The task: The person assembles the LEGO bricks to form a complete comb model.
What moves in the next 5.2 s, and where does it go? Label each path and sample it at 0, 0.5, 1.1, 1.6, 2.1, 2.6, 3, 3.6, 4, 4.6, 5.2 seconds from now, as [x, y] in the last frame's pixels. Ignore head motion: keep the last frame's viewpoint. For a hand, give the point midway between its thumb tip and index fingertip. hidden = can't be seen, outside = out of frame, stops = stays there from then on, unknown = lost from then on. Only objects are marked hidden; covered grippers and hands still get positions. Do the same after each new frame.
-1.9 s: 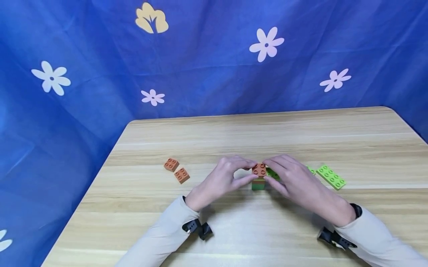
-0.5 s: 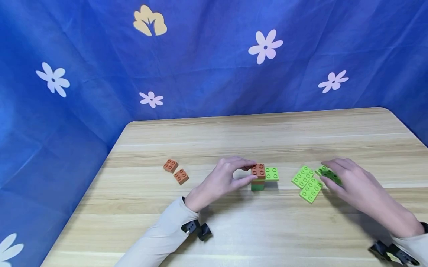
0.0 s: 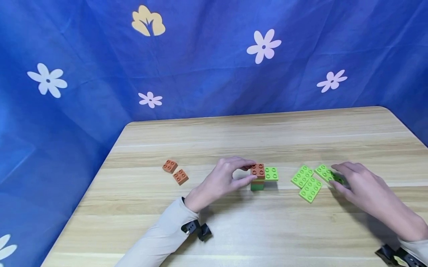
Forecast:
light green 2x4 LEGO plate: [329, 176] [329, 176] [328, 176] [327, 170] [321, 168] [312, 165] [303, 162] [288, 163] [280, 166] [272, 168] [265, 169]
right hand: [322, 176] [322, 179] [324, 177] [322, 174] [317, 172] [306, 168] [297, 165] [282, 165] [273, 167] [266, 170] [259, 171]

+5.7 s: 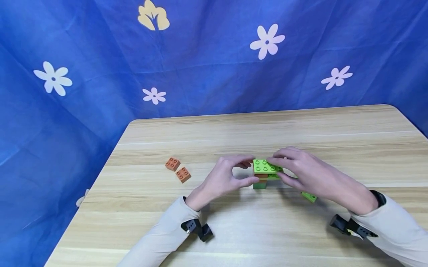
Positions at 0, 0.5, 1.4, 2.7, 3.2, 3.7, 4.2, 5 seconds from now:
left hand: [246, 170] [247, 166] [247, 169] [248, 168] [248, 169] [230, 162] [184, 165] [173, 172]

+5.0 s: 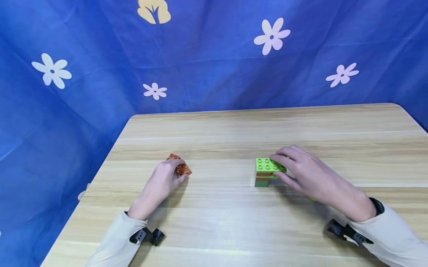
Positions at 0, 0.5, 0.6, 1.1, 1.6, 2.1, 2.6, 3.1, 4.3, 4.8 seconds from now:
orange-brown 2x2 LEGO brick: [183, 171] [186, 169] [188, 168] [194, 165] [199, 164] [211, 160] [227, 157] [244, 156] [261, 159] [260, 159]
left hand: [174, 170] [175, 165] [177, 167] [184, 166] [190, 164] [202, 160] [218, 158] [236, 158] [253, 161] [249, 161]

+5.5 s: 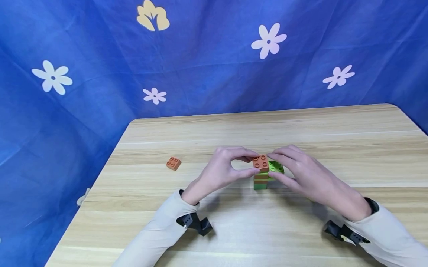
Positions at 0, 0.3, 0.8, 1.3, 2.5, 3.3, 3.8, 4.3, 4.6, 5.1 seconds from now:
right hand: [256, 164] [254, 161] [253, 163] [253, 163] [253, 163] [254, 163] [263, 160] [291, 161] [301, 163] [303, 168]

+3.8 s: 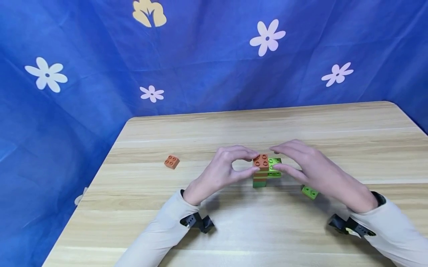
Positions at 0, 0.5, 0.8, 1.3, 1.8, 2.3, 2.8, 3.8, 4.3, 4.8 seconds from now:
light green 2x4 LEGO plate: hidden [306, 173] [306, 173] [305, 173] [305, 173] [303, 169] [305, 168] [299, 152] [294, 151] [289, 155]
right hand: [261, 158] [290, 159] [300, 161] [302, 167] [300, 168] [296, 170] [294, 170] [290, 153] [285, 152] [280, 156]

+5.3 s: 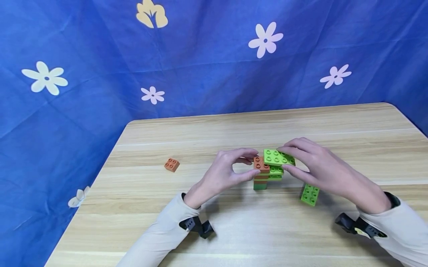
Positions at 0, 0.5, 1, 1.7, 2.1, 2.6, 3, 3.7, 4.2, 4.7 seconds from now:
light green 2x4 LEGO plate: [280, 157] [274, 158] [268, 156] stops
left hand: [248, 164] [248, 162] [248, 156] [246, 162] [246, 162] [245, 161] [245, 160] [236, 155] [204, 155] [177, 154]
right hand: [268, 158] [263, 158] [256, 158] stops

